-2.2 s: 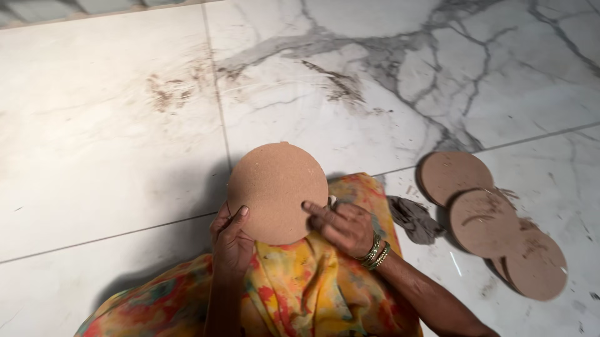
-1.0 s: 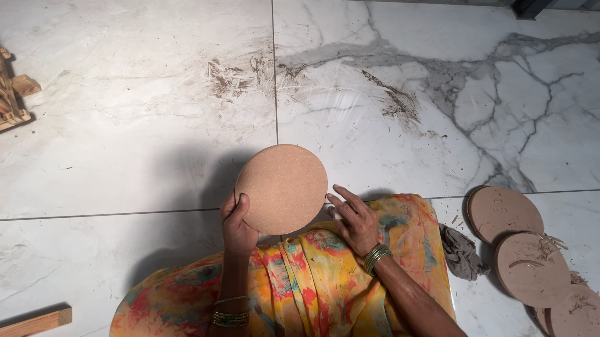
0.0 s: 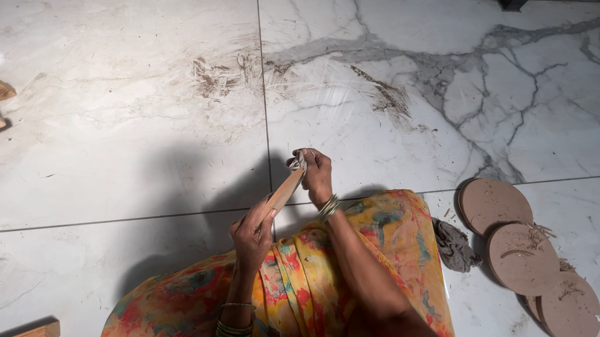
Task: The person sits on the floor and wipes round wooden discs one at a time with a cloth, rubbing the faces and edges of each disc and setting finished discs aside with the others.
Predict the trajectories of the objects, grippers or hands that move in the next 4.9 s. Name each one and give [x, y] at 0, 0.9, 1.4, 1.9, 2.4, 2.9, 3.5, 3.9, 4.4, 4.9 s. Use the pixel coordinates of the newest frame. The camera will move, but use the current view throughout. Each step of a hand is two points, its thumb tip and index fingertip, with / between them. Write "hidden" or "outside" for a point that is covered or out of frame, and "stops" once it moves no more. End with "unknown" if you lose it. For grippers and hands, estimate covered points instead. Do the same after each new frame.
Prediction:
round wooden disc: [280, 196] [271, 192] [271, 194] [269, 194] [272, 197] [270, 200] [260, 187] [255, 187] [258, 180] [263, 189]
small off-white cloth: [297, 162] [296, 201] [325, 193] [271, 145] [286, 151] [298, 162] [259, 201] [236, 198] [281, 180] [311, 180]
left hand: [272, 210]/[270, 198] [223, 194]/[238, 183] [233, 193]/[244, 185] [226, 199]/[237, 198] [261, 201]/[260, 198] [247, 201]/[248, 195] [218, 196]/[225, 208] [210, 196]/[218, 202] [199, 190]/[228, 181] [222, 191]/[236, 184]
right hand: [303, 145]/[292, 153] [303, 202]/[294, 199] [318, 194]/[318, 186] [246, 184]/[267, 143] [294, 156]/[288, 139] [305, 160]/[294, 154] [274, 216]/[248, 208] [260, 219]/[227, 213] [288, 191]/[273, 179] [298, 185]/[302, 178]

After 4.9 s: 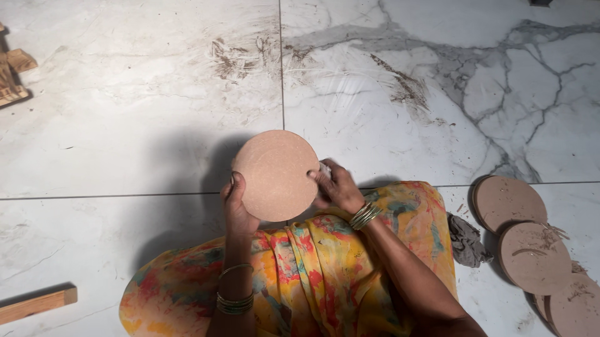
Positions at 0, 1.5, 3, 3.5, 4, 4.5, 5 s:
round wooden disc: [276, 176] [283, 181] [287, 198] [287, 185] [296, 188] [298, 186] [291, 182]
small off-white cloth: [324, 170] [301, 123] [285, 168] [284, 155] [318, 141] [250, 174] [314, 131]
left hand: [236, 175]/[249, 170] [267, 180]/[271, 174] [287, 185]/[284, 175] [292, 188]/[288, 179] [289, 196]/[288, 182] [284, 200]/[282, 195] [285, 198]/[281, 191]
right hand: [311, 174]/[315, 169] [312, 138]/[303, 113] [289, 170]/[282, 169] [288, 155]/[294, 156] [322, 124]/[318, 136] [248, 168]/[248, 165] [316, 114]/[310, 123]

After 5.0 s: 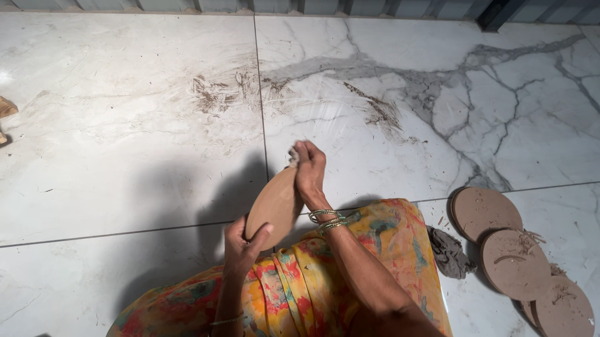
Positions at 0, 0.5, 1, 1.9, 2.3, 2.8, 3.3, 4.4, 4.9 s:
round wooden disc: [275, 208] [274, 209] [285, 208] [259, 211] [247, 206] [267, 215] [266, 209] [271, 203] [273, 208]
small off-white cloth: [294, 157] [242, 198] [254, 193] [306, 215] [285, 229] [243, 207] [281, 159] [250, 182] [299, 170]
left hand: [270, 224]/[266, 217] [264, 223]/[262, 218] [270, 227]/[266, 228] [250, 216]/[247, 226] [235, 212]/[236, 219] [256, 225]/[253, 213] [255, 220]/[254, 217] [229, 214]/[236, 231] [225, 214]/[241, 208]
right hand: [295, 141]/[290, 150] [242, 182]/[246, 189] [254, 184]/[264, 183] [330, 158]/[323, 160] [290, 218]/[288, 216] [243, 181]/[244, 181] [298, 132]/[291, 142] [240, 220]/[250, 163] [295, 173]/[302, 156]

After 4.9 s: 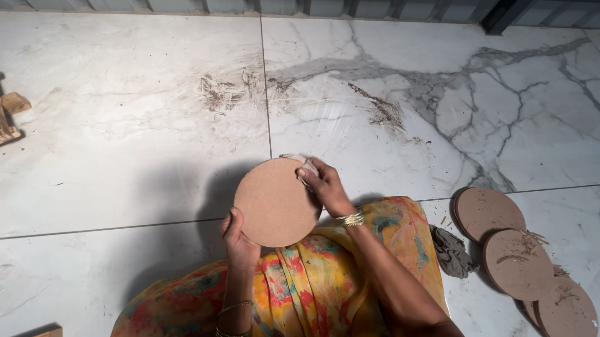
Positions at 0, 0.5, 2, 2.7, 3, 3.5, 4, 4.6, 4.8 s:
round wooden disc: [277, 202] [269, 208] [263, 203] [268, 206] [278, 208] [283, 212] [279, 205] [263, 211] [278, 205]
small off-white cloth: [303, 166] [282, 251] [268, 218] [288, 168] [287, 167] [284, 166] [287, 171] [261, 189] [288, 173]
left hand: [230, 208]/[246, 202] [223, 207]/[243, 194] [216, 215]/[235, 199] [230, 215]/[247, 199] [275, 226]/[272, 228] [286, 227]/[282, 216] [276, 222]/[267, 208] [268, 225]/[260, 219] [275, 224]/[266, 210]
right hand: [299, 168]/[306, 153] [306, 251]/[285, 252] [265, 279]/[264, 216] [269, 223]/[284, 173] [236, 213]/[233, 179] [281, 161]/[274, 152] [296, 139]/[282, 142] [266, 157]/[255, 159] [291, 138]/[278, 143]

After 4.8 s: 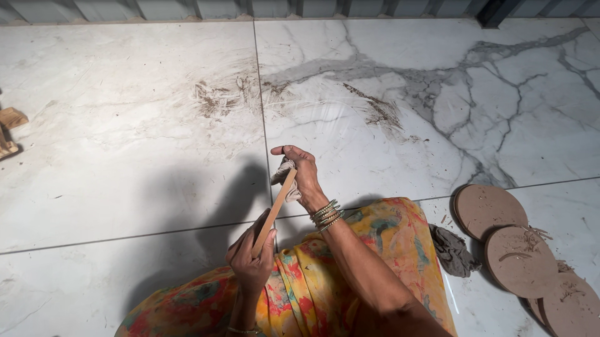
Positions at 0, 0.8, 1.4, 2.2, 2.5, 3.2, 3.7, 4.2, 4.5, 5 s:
round wooden disc: [275, 211] [272, 216] [260, 208] [262, 208] [261, 209] [278, 209] [267, 204] [262, 205] [267, 208] [274, 216]
small off-white cloth: [285, 177] [277, 179] [279, 189] [237, 221] [274, 162] [317, 183] [240, 211] [237, 209] [292, 166] [249, 209]
left hand: [272, 229]/[263, 216] [268, 228]/[260, 218] [225, 218]/[236, 228] [219, 221]/[229, 239] [223, 222]/[235, 218] [236, 216]/[236, 220] [220, 219]/[239, 209] [210, 220]/[233, 210] [237, 220]/[245, 210] [268, 231]/[265, 222]
right hand: [286, 142]/[273, 148] [282, 148]/[276, 156] [259, 236]/[273, 186] [240, 294]/[235, 229] [253, 225]/[271, 166] [300, 189]/[294, 173] [248, 279]/[240, 223] [238, 277]/[231, 216] [279, 201]/[294, 162] [253, 194]/[252, 198]

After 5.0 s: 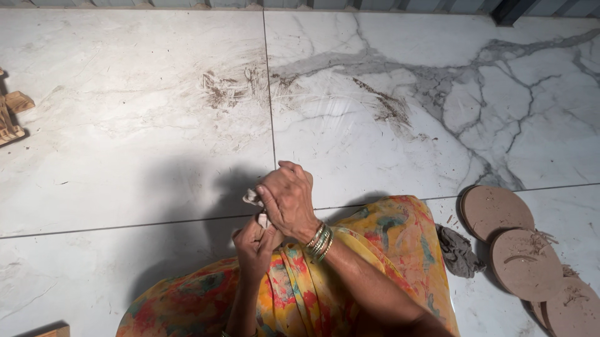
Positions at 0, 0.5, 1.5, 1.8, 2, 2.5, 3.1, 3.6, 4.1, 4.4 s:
round wooden disc: [279, 211] [282, 210] [280, 210] [271, 206] [273, 209] [262, 206] [254, 202] [254, 200] [273, 202] [273, 213]
small off-white cloth: [256, 203] [311, 180] [306, 181] [323, 202] [313, 155] [301, 177] [300, 170] [284, 281] [278, 201] [278, 210]
left hand: [273, 225]/[270, 216] [265, 221]/[266, 215] [266, 223]/[264, 219] [245, 218]/[247, 211] [244, 217]/[246, 211] [232, 216]/[235, 205] [228, 216]/[228, 209] [230, 215]/[228, 210] [213, 215]/[246, 201] [228, 215]/[252, 200]
right hand: [260, 188]/[259, 192] [327, 159]/[315, 175] [311, 154]/[306, 172] [329, 180]/[321, 190] [323, 145]/[310, 143] [311, 186]/[305, 173] [307, 179]/[300, 161] [290, 280]/[271, 273] [300, 223]/[282, 209] [276, 258]/[271, 212]

